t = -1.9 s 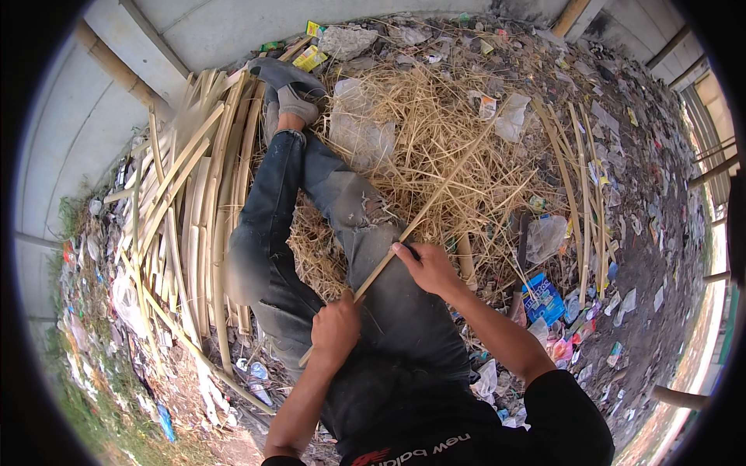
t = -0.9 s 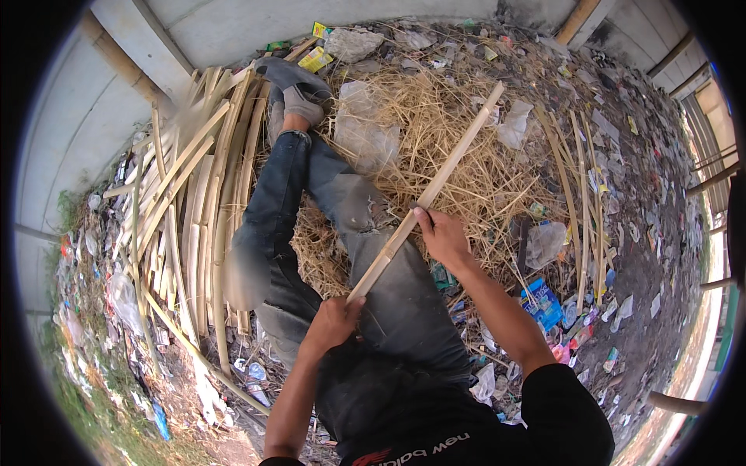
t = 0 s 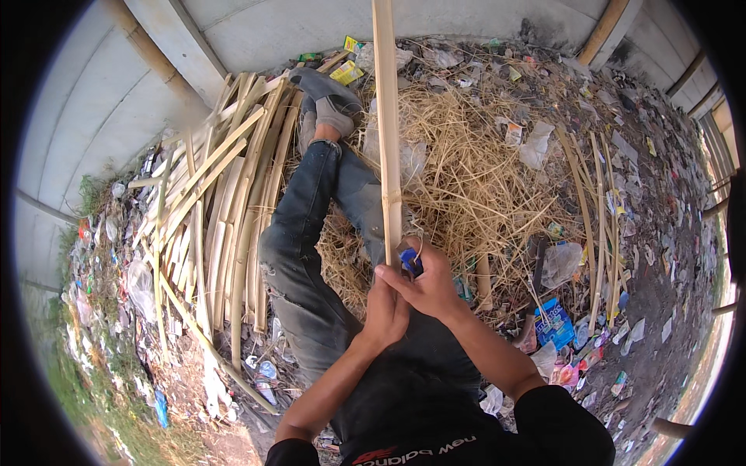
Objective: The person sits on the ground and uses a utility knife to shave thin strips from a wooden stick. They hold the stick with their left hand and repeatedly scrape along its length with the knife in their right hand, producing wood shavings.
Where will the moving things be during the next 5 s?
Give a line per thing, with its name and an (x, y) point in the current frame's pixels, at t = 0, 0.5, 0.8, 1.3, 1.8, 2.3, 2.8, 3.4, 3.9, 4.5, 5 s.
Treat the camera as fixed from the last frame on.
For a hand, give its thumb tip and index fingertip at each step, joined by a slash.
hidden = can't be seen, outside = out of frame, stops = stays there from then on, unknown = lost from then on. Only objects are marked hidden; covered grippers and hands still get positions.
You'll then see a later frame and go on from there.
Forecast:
long bamboo strip: (388, 128) (233, 213) (346, 297) (392, 292) (392, 291) (363, 332) (352, 340) (388, 303) (380, 306) (373, 316) (383, 304)
blue utility knife: (410, 260) (417, 270) (428, 275) (428, 256) (416, 280) (415, 282) (502, 231) (458, 242) (420, 286) (463, 242) (425, 287)
left hand: (408, 288)/(402, 269) (341, 288)/(315, 268) (362, 301)/(346, 293) (405, 292)/(388, 301) (403, 296)/(390, 296) (367, 344)/(347, 346) (355, 349)/(342, 351) (396, 301)/(385, 297) (385, 310)/(374, 308) (371, 319)/(374, 300) (388, 304)/(390, 286)
right hand: (380, 271)/(394, 248) (405, 274)/(396, 249) (436, 274)/(415, 260) (427, 267)/(432, 261) (414, 283)/(436, 293) (415, 278)/(432, 290) (494, 233)/(498, 253) (441, 253)/(456, 272) (429, 268)/(444, 279) (450, 250)/(465, 271) (421, 287)/(439, 294)

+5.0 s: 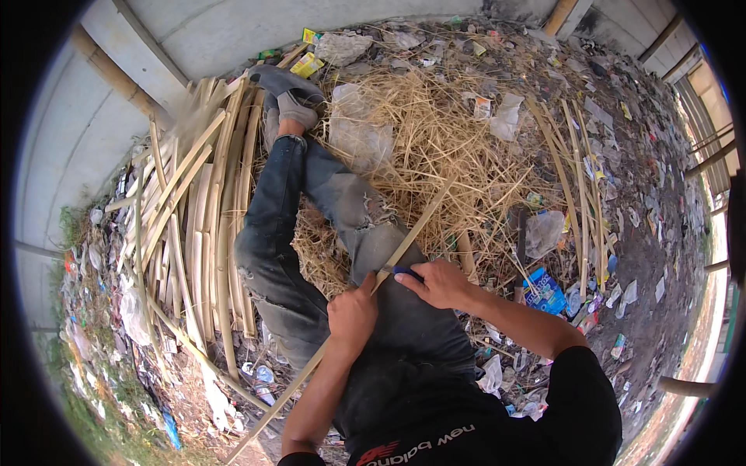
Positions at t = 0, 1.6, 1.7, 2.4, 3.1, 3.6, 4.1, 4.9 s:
long bamboo strip: (366, 294) (357, 291) (357, 291) (338, 309) stops
blue utility knife: (406, 271) (423, 219) (413, 232) (501, 228) (518, 240) (504, 244) stops
left hand: (371, 293)/(370, 275) (368, 290)/(354, 298) (368, 290)/(354, 297) (342, 316)/(333, 320) stops
right hand: (401, 272)/(422, 277) (410, 229)/(431, 242) (404, 236)/(427, 246) (487, 228)/(494, 238) (511, 251)/(518, 248) (512, 250)/(510, 250) (515, 255)/(517, 253) (512, 256)/(512, 252)

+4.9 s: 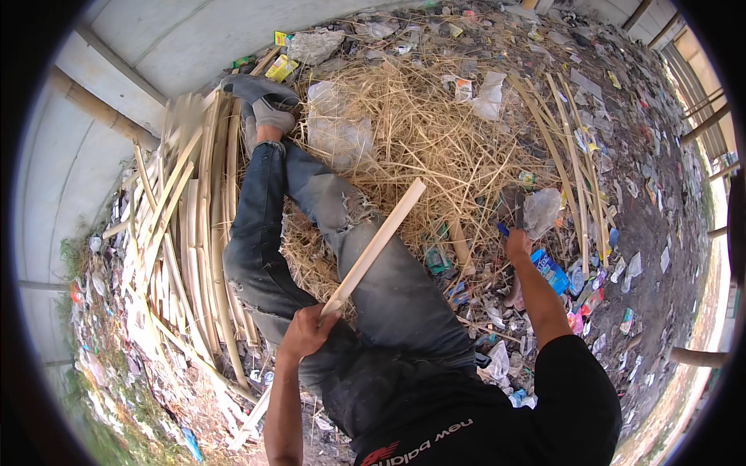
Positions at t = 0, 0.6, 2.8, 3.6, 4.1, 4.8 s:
long bamboo strip: (331, 309) (329, 311) (332, 306) (333, 307) (344, 297) (350, 295)
blue utility knife: (504, 230) (521, 220) (522, 219) (525, 229) (414, 236) (381, 257)
left hand: (337, 314)/(324, 320) (336, 315)/(327, 318) (338, 312)/(328, 317) (339, 312)/(330, 315) (352, 296)/(340, 305) (360, 294)/(351, 299)
right hand: (510, 238)/(509, 234) (511, 227)/(517, 231) (510, 228)/(516, 230) (518, 233)/(522, 233) (409, 244)/(417, 245) (378, 264)/(403, 265)

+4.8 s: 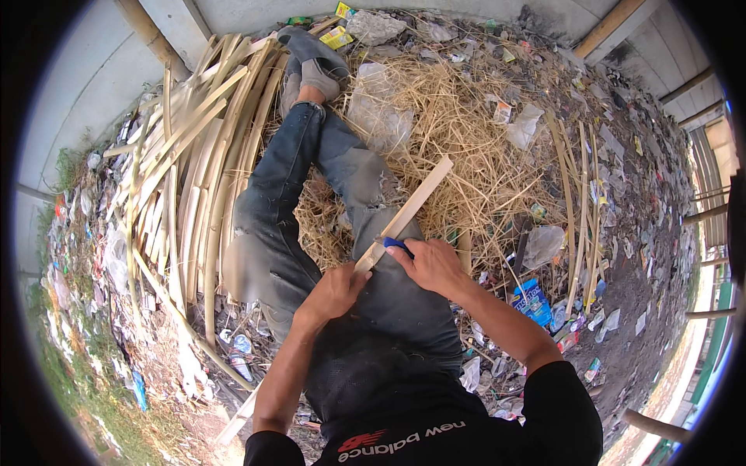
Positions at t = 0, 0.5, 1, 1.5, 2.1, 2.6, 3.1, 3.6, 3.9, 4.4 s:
long bamboo strip: (356, 275) (346, 292) (365, 275) (353, 294) (304, 351) (355, 293) (365, 281) (327, 323) (308, 346) (344, 309)
blue utility knife: (396, 245) (489, 177) (420, 253) (408, 256) (474, 199) (463, 212) (413, 259) (418, 236) (484, 196) (441, 226)
left hand: (367, 276)/(354, 279) (358, 293)/(352, 308) (389, 260)/(368, 281) (373, 279)/(354, 296) (320, 348)/(308, 349) (372, 299)/(366, 269) (381, 276)/(381, 257) (331, 330)/(331, 316) (310, 356)/(310, 334) (355, 309)/(355, 286)
right hand: (393, 250)/(414, 259) (484, 181)/(485, 204) (411, 257)/(430, 263) (399, 261)/(422, 269) (471, 197)/(471, 227) (444, 209)/(448, 224) (406, 262)/(424, 272) (413, 237)/(427, 253) (481, 199)/(479, 219) (426, 232)/(442, 249)

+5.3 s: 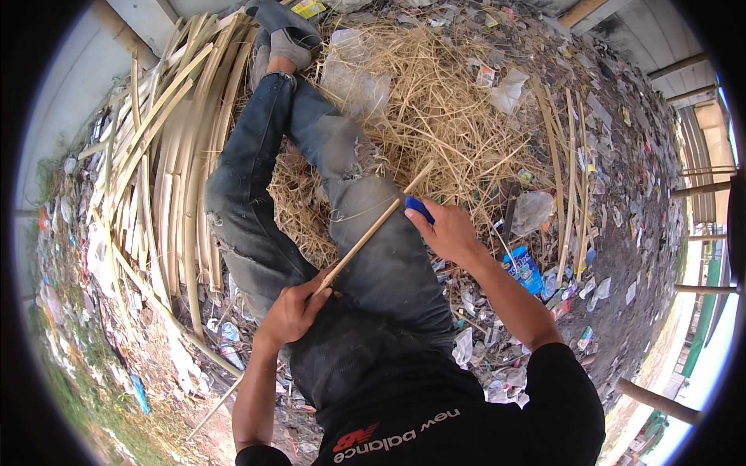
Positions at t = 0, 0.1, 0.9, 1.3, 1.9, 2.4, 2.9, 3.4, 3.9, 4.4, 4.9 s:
long bamboo strip: (323, 287) (322, 287) (319, 287) (318, 287) (347, 261) (349, 254) (346, 258) (338, 259) (342, 256) stops
blue utility knife: (417, 209) (449, 171) (468, 160) (434, 183) (394, 220) (390, 229) (432, 178) (423, 177) (399, 202) (405, 191) (416, 184)
left hand: (327, 291)/(328, 268) (326, 293)/(327, 269) (323, 293)/(323, 271) (326, 290)/(325, 270) (362, 255)/(356, 253) (370, 245)/(359, 251) (337, 284)/(331, 256) (309, 302)/(297, 304) (331, 281)/(317, 285) (340, 270)/(325, 272) (339, 274)/(327, 268)
right hand: (410, 213)/(423, 210) (437, 173)/(446, 181) (456, 161)/(455, 178) (433, 180)/(434, 188) (392, 212)/(403, 219) (378, 228)/(394, 236) (414, 176)/(419, 195) (425, 176)/(429, 191) (400, 200)/(408, 215) (403, 195)/(409, 211) (420, 182)/(424, 201)

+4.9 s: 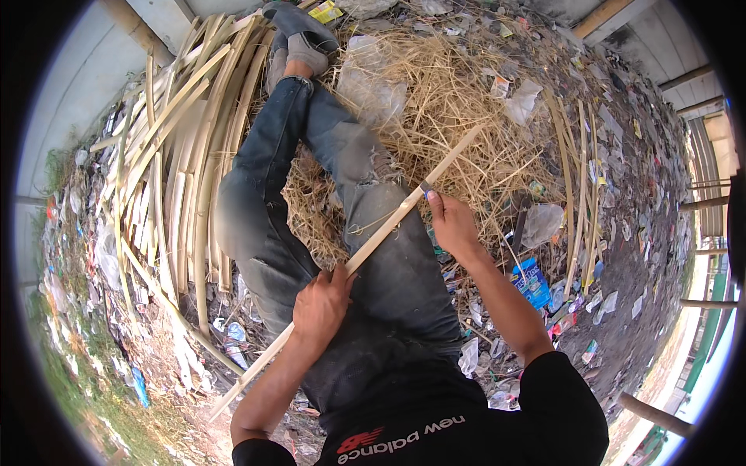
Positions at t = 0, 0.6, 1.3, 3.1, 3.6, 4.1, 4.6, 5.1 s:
long bamboo strip: (356, 261) (354, 263) (359, 257) (366, 240) (375, 229) (372, 229) (372, 224) (376, 221)
blue utility knife: (430, 193) (410, 216) (397, 221) (411, 202) (396, 213) (454, 157) (426, 177) (399, 203)
left hand: (350, 280)/(339, 274) (351, 279)/(339, 271) (359, 266)/(348, 275) (329, 291)/(332, 271) (309, 305)/(294, 275) (268, 339)/(265, 333) (283, 320)/(278, 315) (315, 294)/(306, 295)
right hand: (434, 192)/(437, 210) (414, 215)/(422, 230) (406, 211)/(413, 224) (416, 194)/(420, 211) (399, 215)/(410, 232) (449, 158)/(452, 180) (426, 177)/(429, 195) (399, 205)/(408, 223)

